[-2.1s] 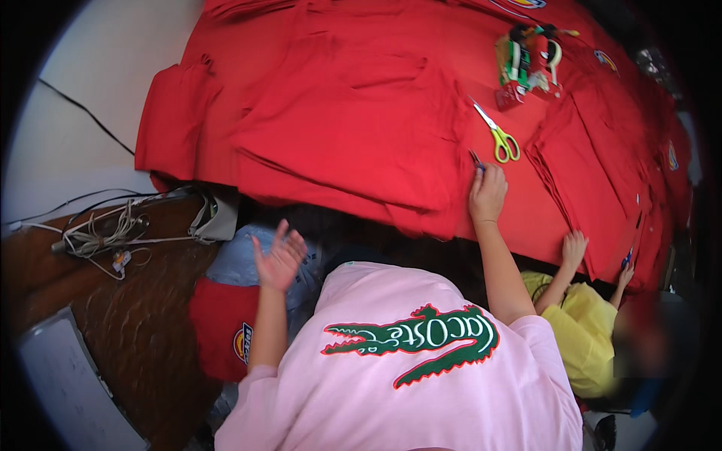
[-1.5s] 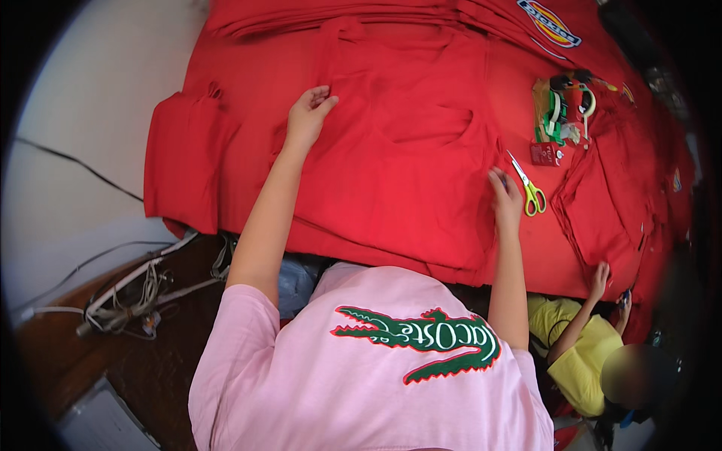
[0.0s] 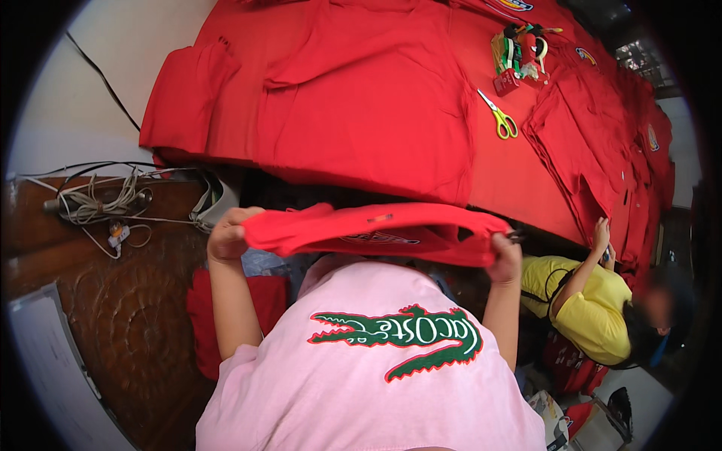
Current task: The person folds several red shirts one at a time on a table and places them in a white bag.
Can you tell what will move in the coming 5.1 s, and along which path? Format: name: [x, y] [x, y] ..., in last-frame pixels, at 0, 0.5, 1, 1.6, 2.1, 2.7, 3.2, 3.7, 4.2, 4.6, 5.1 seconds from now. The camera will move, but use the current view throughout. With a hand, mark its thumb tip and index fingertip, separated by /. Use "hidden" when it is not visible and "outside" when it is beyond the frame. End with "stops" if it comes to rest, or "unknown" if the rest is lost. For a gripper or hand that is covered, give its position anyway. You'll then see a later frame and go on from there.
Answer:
red sleeveless shirt: [378, 229] [391, 119] [382, 129] [384, 123] [389, 123] [380, 123] [378, 133] [374, 73] [371, 90] [372, 92] [385, 75]
blue thread snips: [514, 237] [482, 91] hidden hidden [420, 177] [412, 173] [550, 190] [557, 52] [499, 172] stops
left hand: [243, 229]/[261, 223] [309, 31]/[316, 33] [278, 153]/[272, 142] [287, 143]/[282, 140] [331, 180]/[336, 171] [333, 159]/[328, 146] [223, 128]/[235, 116] outside [253, 125]/[253, 103] [254, 109]/[260, 102] [322, 78]/[325, 73]
right hand: [493, 241]/[484, 218] [486, 75]/[486, 75] [459, 191]/[465, 193] [470, 175]/[478, 185] [408, 179]/[410, 167] [406, 178]/[414, 163] [525, 184]/[537, 192] [534, 44]/[531, 40] [491, 179]/[502, 162] [483, 169]/[484, 161] [467, 110]/[468, 103]

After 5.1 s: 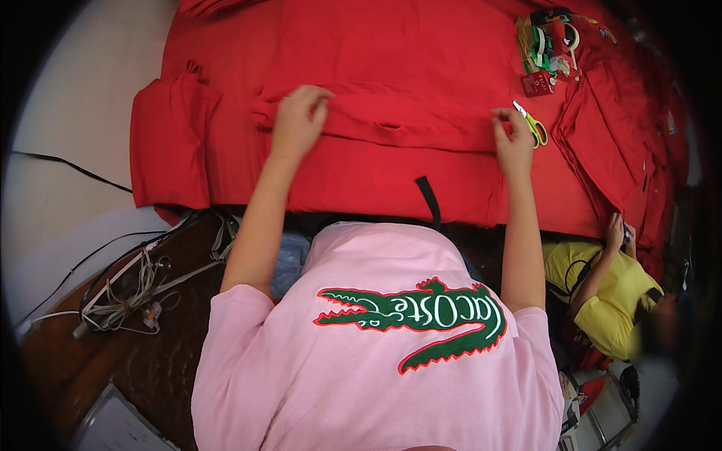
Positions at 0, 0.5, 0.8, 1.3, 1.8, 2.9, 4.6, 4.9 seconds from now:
red sleeveless shirt: [395, 79] [373, 74] [397, 57] [391, 78] [347, 109] outside outside [397, 188]
left hand: [323, 103]/[325, 94] [386, 165]/[383, 142] [368, 86]/[371, 73] [360, 81]/[390, 24] [392, 151]/[400, 122] unknown
right hand: [495, 121]/[496, 113] [426, 115]/[430, 103] [417, 104]/[422, 86] [458, 96]/[466, 70] [622, 108]/outside unknown

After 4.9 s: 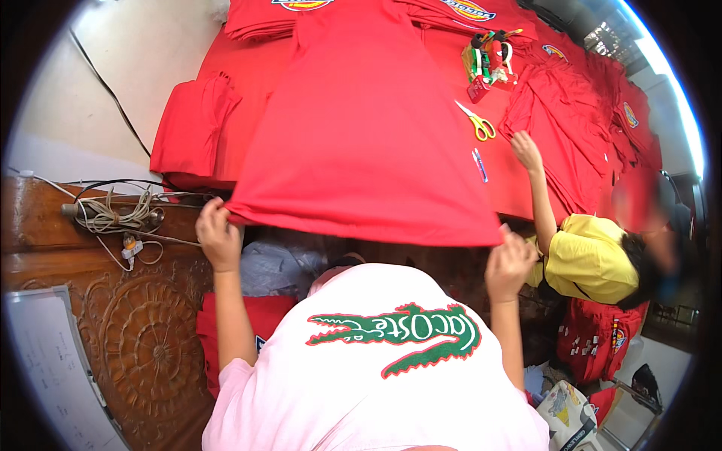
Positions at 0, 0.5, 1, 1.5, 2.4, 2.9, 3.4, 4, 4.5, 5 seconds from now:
red sleeveless shirt: [361, 152] [354, 169] [354, 144] [359, 127] [379, 199] [378, 247] [370, 208] [376, 121] [368, 124] [358, 124]
left hand: [224, 223]/[224, 213] [269, 229]/[264, 219] [303, 127]/[305, 128] [288, 83]/[287, 90] [259, 178]/[300, 166] [296, 235]/[305, 237] [258, 195]/[275, 191] [300, 57]/[308, 68] [299, 123]/[302, 128] [272, 123]/[282, 132]
right hand: [500, 249]/[502, 244] [440, 238]/[439, 232] [407, 144]/[405, 142] [449, 69]/[437, 72] [513, 191]/[486, 180] [456, 242]/[446, 243] [492, 194]/[478, 193] [456, 64]/[450, 67] [444, 128]/[441, 133] [454, 136]/[458, 142]

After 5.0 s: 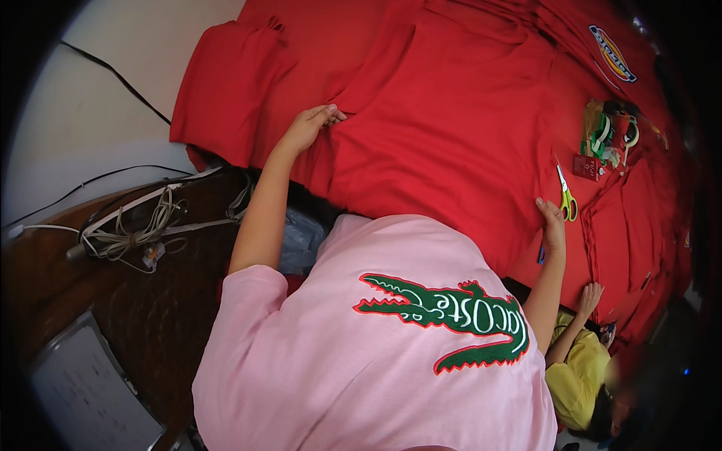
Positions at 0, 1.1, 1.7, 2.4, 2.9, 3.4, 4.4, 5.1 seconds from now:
red sleeveless shirt: [440, 135] [454, 163] [481, 134] [453, 134] [454, 134] [456, 120] [490, 159] [476, 130]
left hand: [333, 106]/[343, 117] [317, 145]/[304, 145] outside [339, 147]/[331, 139] [340, 159]/[329, 151] [361, 163]/[337, 144] [429, 152]/[436, 146] [466, 40]/[466, 19]
right hand: [538, 200]/[538, 208] [554, 246]/[558, 244] [628, 150]/[635, 138] [516, 223]/[520, 211] [522, 232]/[538, 221] [484, 207]/[491, 203] [487, 199]/[484, 178] [521, 76]/[527, 59]

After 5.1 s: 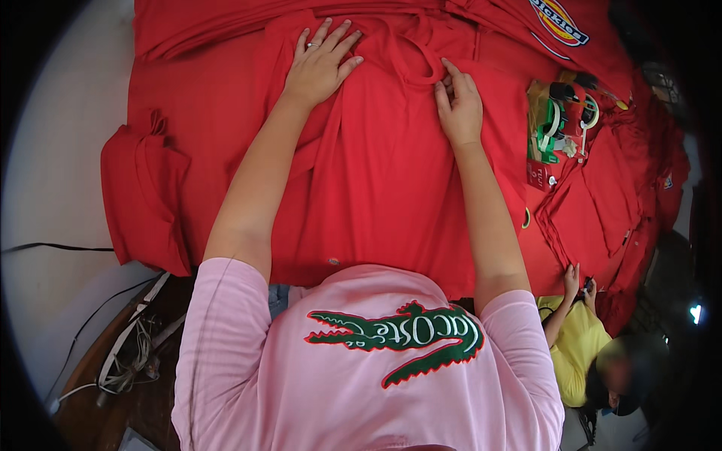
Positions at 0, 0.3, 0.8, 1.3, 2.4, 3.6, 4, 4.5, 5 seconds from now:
red sleeveless shirt: [395, 169] [397, 166] [409, 170] [420, 177] [414, 204] [405, 212] [415, 209] [415, 205] [412, 214]
blue thread snips: hidden hidden hidden hidden [506, 265] [434, 252] [438, 235] [470, 310] [500, 403]
left hand: [363, 60]/[358, 32] [392, 60]/[372, 51] [366, 50]/[356, 46] [401, 83]/[406, 72] [386, 198]/[396, 189] [400, 208]/[417, 201] [393, 231]/[380, 211] [325, 245]/[310, 229] [408, 283]/[402, 260]
right hand: [439, 84]/[443, 61] [421, 81]/[438, 76] [468, 96]/[473, 96] [491, 256]/[502, 248] [507, 245]/[508, 244] [422, 224]/[426, 217] [416, 206]/[416, 189] [408, 219]/[381, 203] [465, 402]/[445, 437]

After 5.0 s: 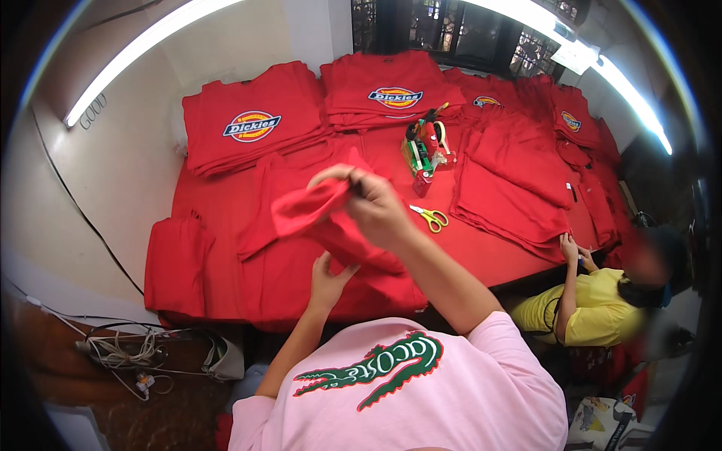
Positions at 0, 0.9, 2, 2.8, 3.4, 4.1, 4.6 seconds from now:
red sleeveless shirt: [344, 225] [330, 201] [338, 252] [338, 252] [336, 245] [330, 241] [332, 240]
blue thread snips: [358, 186] [515, 177] [378, 255] [382, 257] [380, 241] [323, 232] [346, 225]
left hand: [354, 263]/[343, 247] [186, 260]/[184, 245] [296, 264]/[279, 243] [257, 236]/[256, 236] [286, 203]/[287, 198] [308, 236]/[304, 231] [313, 233]/[313, 230]
right hand: [345, 202]/[321, 190] [491, 169]/[480, 169] [380, 256]/[367, 236] [386, 253]/[375, 234] [378, 241]/[369, 230] [318, 232]/[317, 224] [329, 229]/[334, 219]

